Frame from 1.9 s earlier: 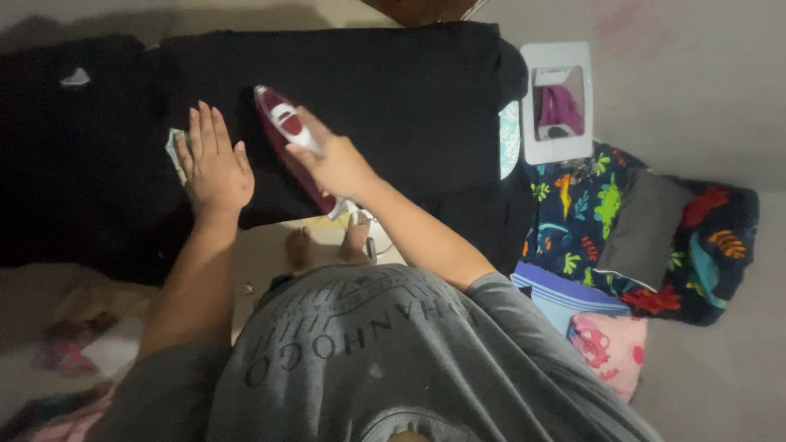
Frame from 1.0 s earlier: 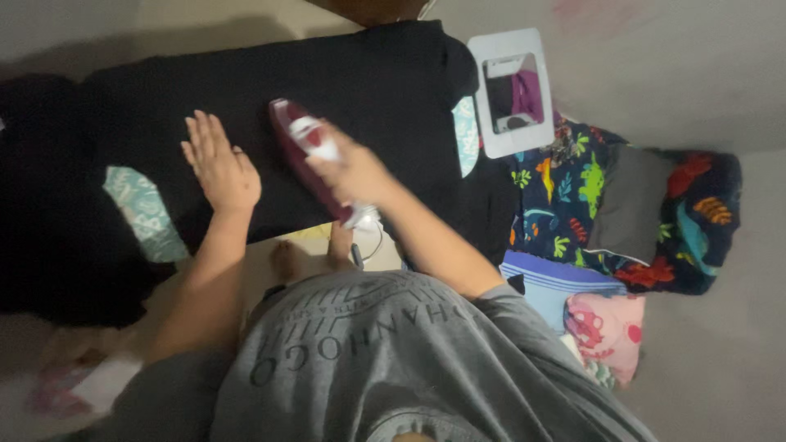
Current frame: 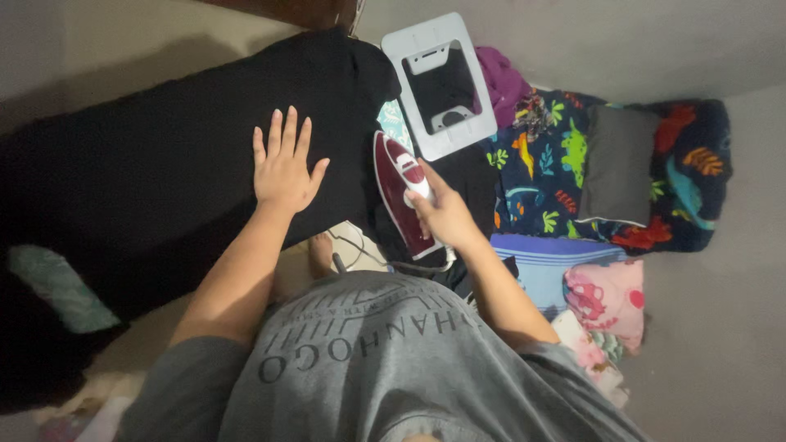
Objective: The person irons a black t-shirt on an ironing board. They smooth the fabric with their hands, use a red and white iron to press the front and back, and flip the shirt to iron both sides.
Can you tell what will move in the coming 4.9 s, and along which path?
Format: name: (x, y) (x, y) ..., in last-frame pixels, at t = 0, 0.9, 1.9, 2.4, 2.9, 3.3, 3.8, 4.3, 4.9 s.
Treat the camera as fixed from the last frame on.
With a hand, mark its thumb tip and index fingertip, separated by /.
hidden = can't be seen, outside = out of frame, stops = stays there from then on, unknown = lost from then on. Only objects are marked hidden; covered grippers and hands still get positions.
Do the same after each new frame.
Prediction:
red and white iron: (408, 196) (458, 88) (468, 67) stops
black t-shirt: (215, 172) (215, 172) (218, 179) (223, 174) (223, 142) (235, 147) (228, 125) (230, 139) (231, 155)
left hand: (326, 159)/(305, 118) (326, 161)/(306, 120) (164, 211)/(129, 195) (83, 212)/(67, 221) outside (101, 152)/(64, 147) (86, 123)/(50, 99) (84, 135)/(27, 104) (133, 232)/(126, 241)
right hand: (409, 195)/(420, 161) (463, 92)/(466, 74) (387, 127)/(393, 114) (399, 81)/(394, 77) outside (377, 68)/(392, 47) (375, 42)/(372, 27) (371, 41)/(372, 12) (394, 132)/(404, 132)

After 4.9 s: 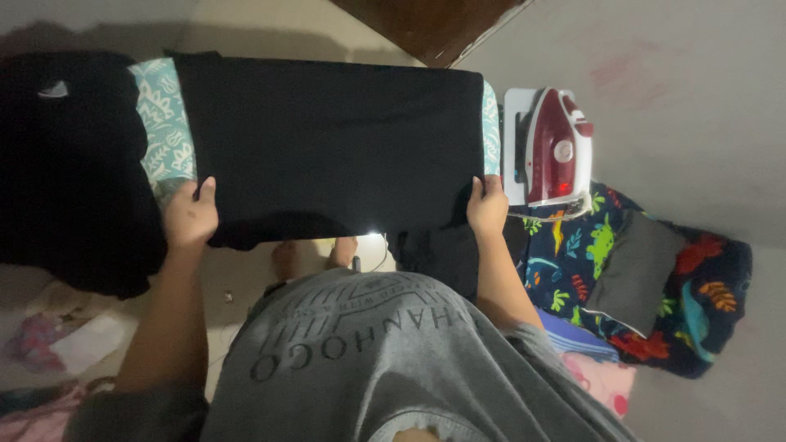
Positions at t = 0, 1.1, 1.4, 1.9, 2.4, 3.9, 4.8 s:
red and white iron: (559, 147) (555, 149) (546, 154) (442, 192) (460, 124) (416, 119) (478, 152)
left hand: (209, 183)/(194, 188) (377, 166)/(364, 117) (388, 162)/(371, 113) (370, 158)/(351, 113) (371, 159)/(351, 110) (363, 151)/(350, 105) (366, 151)/(353, 105)
right hand: (475, 179)/(482, 182) (562, 152)/(591, 130) (557, 152)/(568, 150) (451, 189)/(448, 187) (472, 112)/(469, 122) (422, 107)/(422, 109) (488, 140)/(485, 145)

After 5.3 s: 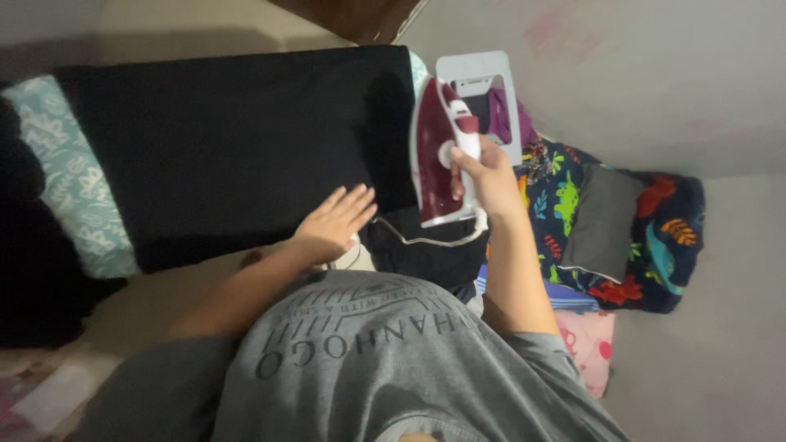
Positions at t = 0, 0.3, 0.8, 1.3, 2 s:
red and white iron: (446, 153) (373, 153) (354, 123) (317, 115) (236, 111)
left hand: (356, 239)/(373, 206) (307, 224)/(316, 211) (162, 140)/(133, 107) (161, 125)/(138, 87) (196, 149)/(145, 114)
right hand: (453, 150)/(455, 149) (370, 155)/(373, 148) (360, 128)/(359, 112) (332, 121)/(327, 107) (248, 108)/(244, 103)

